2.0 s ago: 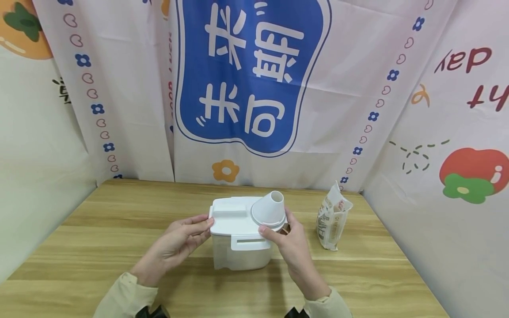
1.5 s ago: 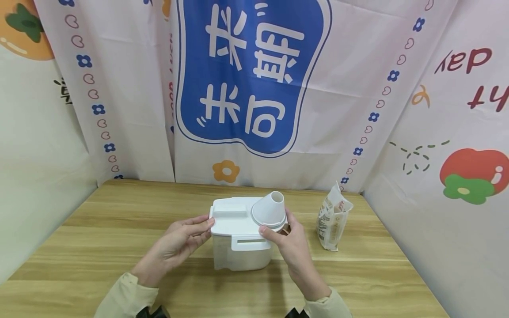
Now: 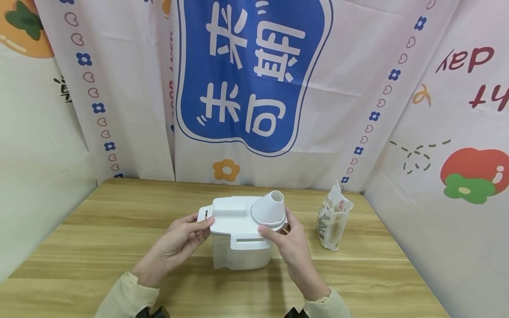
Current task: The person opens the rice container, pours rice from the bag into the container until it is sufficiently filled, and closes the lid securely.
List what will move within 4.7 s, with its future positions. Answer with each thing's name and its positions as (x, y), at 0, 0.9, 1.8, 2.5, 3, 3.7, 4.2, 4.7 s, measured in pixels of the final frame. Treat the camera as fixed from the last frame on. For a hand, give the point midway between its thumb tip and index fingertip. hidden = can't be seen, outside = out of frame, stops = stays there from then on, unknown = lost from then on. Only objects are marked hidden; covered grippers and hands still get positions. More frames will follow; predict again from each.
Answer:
left hand: (205, 216) (204, 215) (221, 210) stops
right hand: (263, 215) (263, 214) (266, 217) (277, 214) (277, 218) stops

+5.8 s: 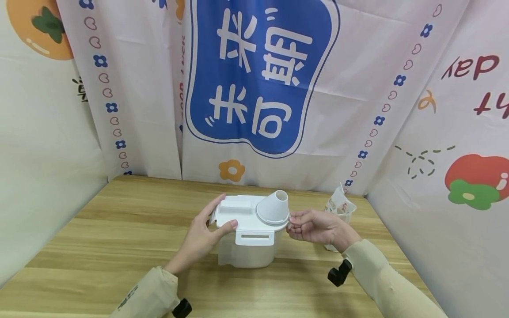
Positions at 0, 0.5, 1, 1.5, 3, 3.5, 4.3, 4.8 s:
right hand: (280, 219) (280, 219) (282, 218) (283, 217) (271, 231) (268, 227) (265, 230) (265, 230)

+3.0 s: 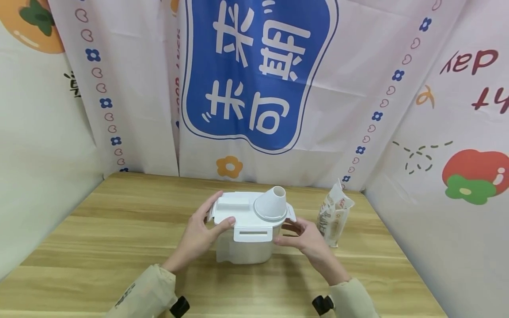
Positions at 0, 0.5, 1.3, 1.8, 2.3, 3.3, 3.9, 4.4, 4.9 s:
white container lid with spout: (250, 211) (250, 211) (250, 210) (250, 211) (250, 211) (250, 211) (245, 207) (229, 192) (200, 183)
left hand: (221, 206) (221, 205) (227, 204) (232, 203) (232, 203) (232, 201) (226, 198) (207, 187) (177, 177)

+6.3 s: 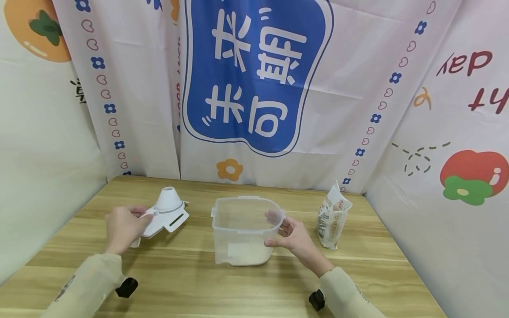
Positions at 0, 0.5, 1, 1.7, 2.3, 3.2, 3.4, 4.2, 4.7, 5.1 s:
left hand: (144, 213) (148, 220) (150, 224) (155, 211) (199, 222) (212, 226) stops
right hand: (260, 226) (260, 226) (260, 226) (260, 226) (260, 226) (260, 226) (260, 226) (259, 227) (261, 228) (276, 226)

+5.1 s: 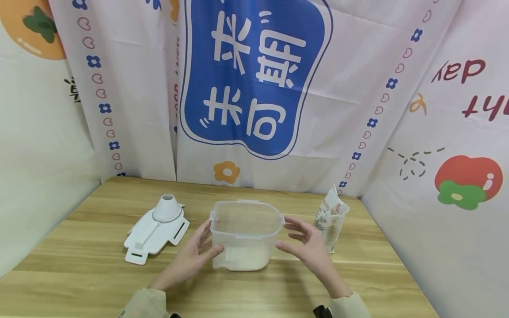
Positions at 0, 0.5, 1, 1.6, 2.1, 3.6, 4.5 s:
right hand: (274, 229) (325, 218) (342, 219) (329, 221) (323, 219) (320, 221) (319, 225)

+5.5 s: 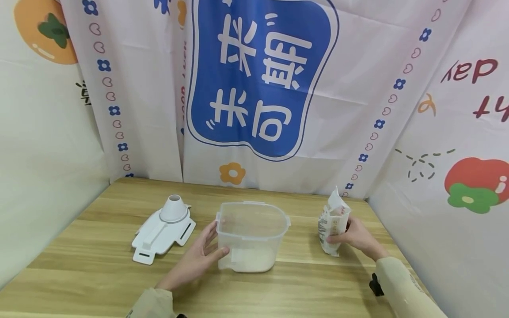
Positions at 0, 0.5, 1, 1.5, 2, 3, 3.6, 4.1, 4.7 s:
white printed rice bag: (334, 224) (329, 225) (329, 226) (327, 226) (325, 226) (326, 226) (316, 205) (300, 202) (281, 203)
right hand: (321, 229) (318, 231) (318, 230) (317, 230) (316, 233) (316, 230) (306, 215) (292, 212) (282, 210)

